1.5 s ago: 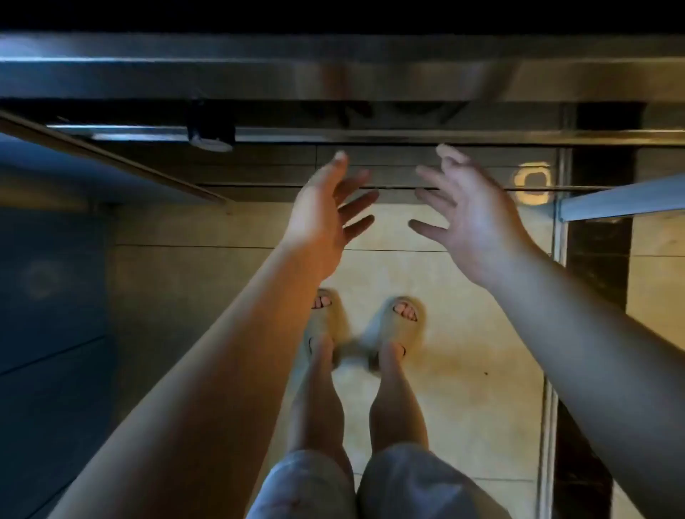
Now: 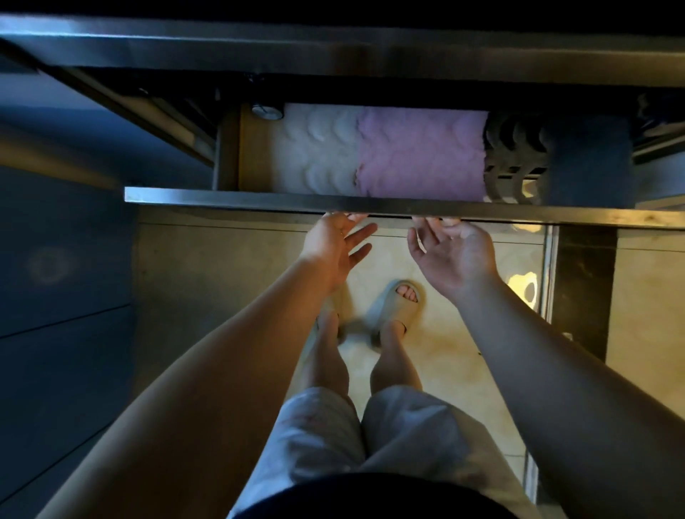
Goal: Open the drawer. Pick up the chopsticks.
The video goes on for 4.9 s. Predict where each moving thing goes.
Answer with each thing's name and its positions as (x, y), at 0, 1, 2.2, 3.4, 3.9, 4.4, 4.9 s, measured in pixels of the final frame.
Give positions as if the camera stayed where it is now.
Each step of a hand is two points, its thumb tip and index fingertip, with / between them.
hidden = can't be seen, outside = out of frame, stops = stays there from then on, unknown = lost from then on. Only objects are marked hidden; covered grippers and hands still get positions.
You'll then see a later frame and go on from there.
cloth-lined metal drawer: (423, 166) (304, 143) stops
left hand: (342, 221)/(357, 209) (331, 341)/(339, 346) outside outside outside outside outside
right hand: (436, 231)/(435, 210) (431, 303)/(417, 311) outside outside unknown

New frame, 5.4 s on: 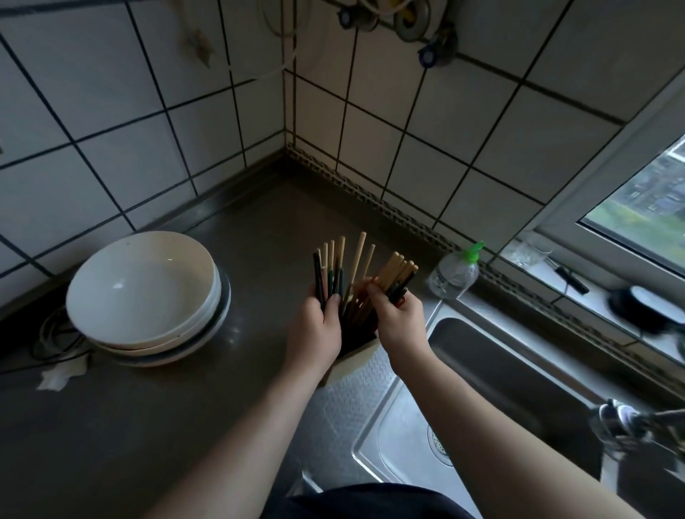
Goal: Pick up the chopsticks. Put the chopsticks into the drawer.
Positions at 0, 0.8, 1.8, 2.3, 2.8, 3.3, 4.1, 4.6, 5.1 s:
small bunch of mostly black chopsticks: (322, 287) (322, 268) outside hidden hidden hidden hidden hidden outside
large bunch of wooden and colored chopsticks: (383, 291) (436, 283) outside hidden hidden hidden hidden hidden hidden
left hand: (334, 294)/(332, 314) (336, 272)/(340, 250) outside unknown
right hand: (372, 283)/(363, 285) (452, 257)/(445, 245) unknown

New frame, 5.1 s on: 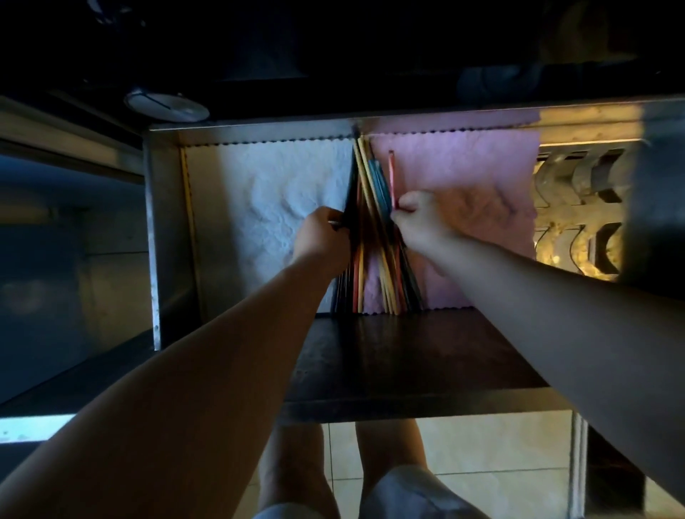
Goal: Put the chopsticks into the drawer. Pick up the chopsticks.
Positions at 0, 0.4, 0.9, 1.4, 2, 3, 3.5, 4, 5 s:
left hand: (344, 229)/(345, 221) (346, 258)/(321, 233) (316, 408)/(229, 290) unknown
right hand: (391, 212)/(393, 204) (405, 233)/(417, 206) (443, 399)/(480, 191) unknown

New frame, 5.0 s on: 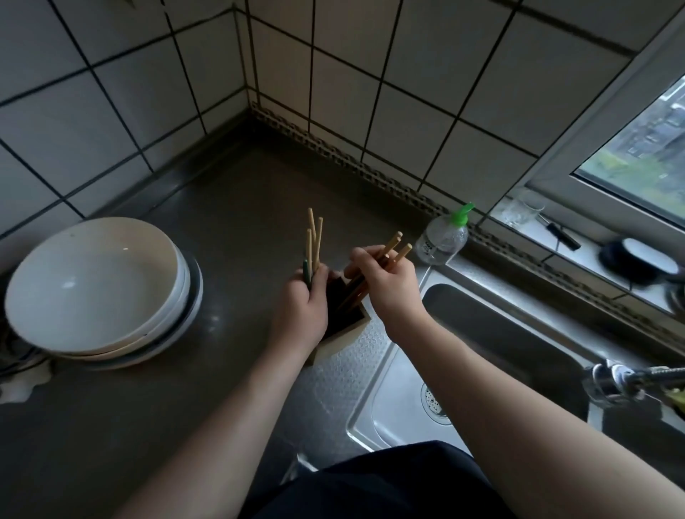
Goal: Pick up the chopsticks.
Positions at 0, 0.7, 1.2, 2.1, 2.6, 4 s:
small bunch of wooden and green chopsticks: (311, 260) (289, 241) (358, 260) (386, 238) (563, 350) hidden
bunch of wooden chopsticks with a black one: (375, 273) (425, 265) (579, 253) (548, 308) outside hidden
left hand: (324, 263)/(336, 278) (307, 246)/(323, 241) (363, 266)/(379, 271) (394, 249)/(411, 253) (571, 363)/(618, 383) unknown
right hand: (359, 249)/(352, 257) (462, 221)/(430, 225) (663, 207)/(607, 203) (608, 277)/(566, 268) outside unknown

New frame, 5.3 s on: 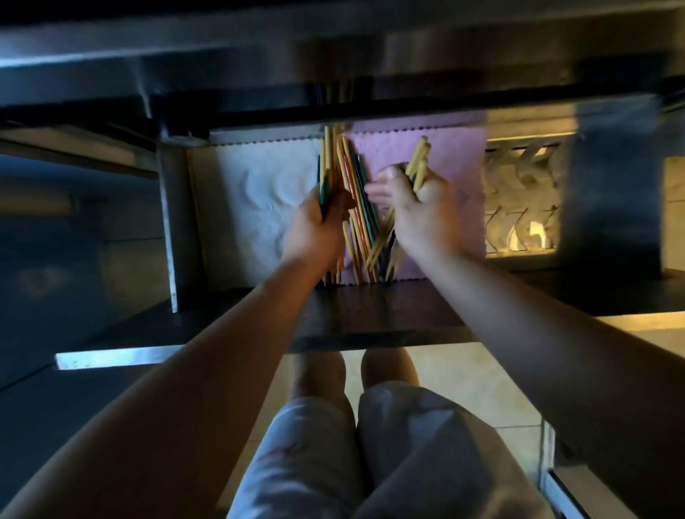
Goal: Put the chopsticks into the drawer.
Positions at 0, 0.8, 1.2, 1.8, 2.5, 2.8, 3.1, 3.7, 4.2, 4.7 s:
bunch of wooden chopsticks with a black one: (400, 209) (376, 210) (372, 204) hidden hidden hidden hidden hidden hidden hidden
handful of plain wooden chopsticks: hidden hidden hidden hidden (337, 198) (324, 198) (324, 198) (338, 197) (327, 201) (309, 204)
left hand: (340, 189)/(348, 194) (308, 220)/(305, 212) (328, 217)/(320, 203) (332, 222)/(328, 223) (340, 218)/(332, 225) (323, 215)/(324, 216) (338, 217)/(336, 220) (348, 211)/(336, 205) (335, 215)/(334, 218) (312, 214)/(314, 222)
right hand: (389, 171)/(375, 182) (397, 205)/(403, 187) (368, 209)/(375, 191) (382, 203)/(383, 201) (384, 200)/(382, 202) (381, 197)/(387, 196) (385, 194)/(393, 194) (386, 188)/(386, 194) (374, 193)/(374, 212) (358, 199)/(361, 205)

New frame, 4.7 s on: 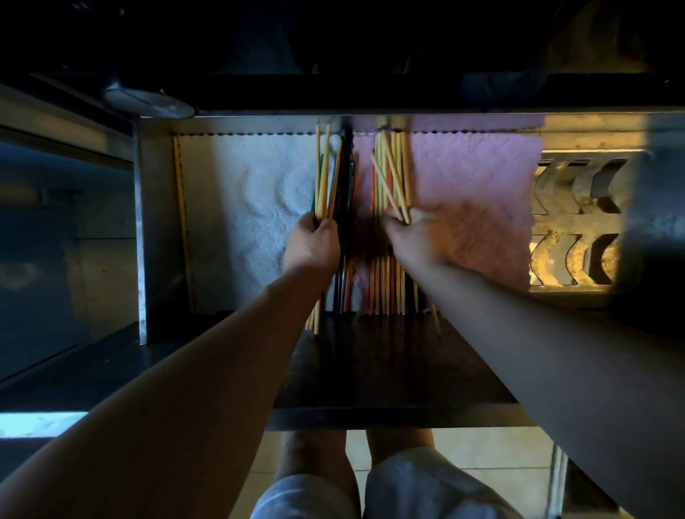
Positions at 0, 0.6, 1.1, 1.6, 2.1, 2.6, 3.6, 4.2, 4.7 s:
handful of plain wooden chopsticks: (323, 214) (312, 219) (321, 219) (367, 220) (378, 220) (374, 220) (407, 221) (355, 222) (297, 223)
handful of plain wooden chopsticks: (405, 217) (387, 212) (412, 213) (448, 207) (457, 219) (440, 219) (471, 219) (438, 218) (433, 214)
left hand: (326, 226)/(329, 237) (316, 227)/(325, 233) (331, 230)/(334, 240) (378, 229)/(381, 233) (395, 225)/(380, 230) (385, 219)/(383, 233) (424, 225)/(403, 228) (363, 231)/(361, 240) (302, 237)/(302, 229)
right hand: (383, 212)/(385, 219) (361, 215)/(379, 217) (393, 207)/(411, 206) (452, 195)/(455, 197) (434, 220)/(443, 224) (403, 223)/(414, 227) (449, 215)/(458, 237) (419, 216)/(435, 215) (417, 215)/(425, 227)

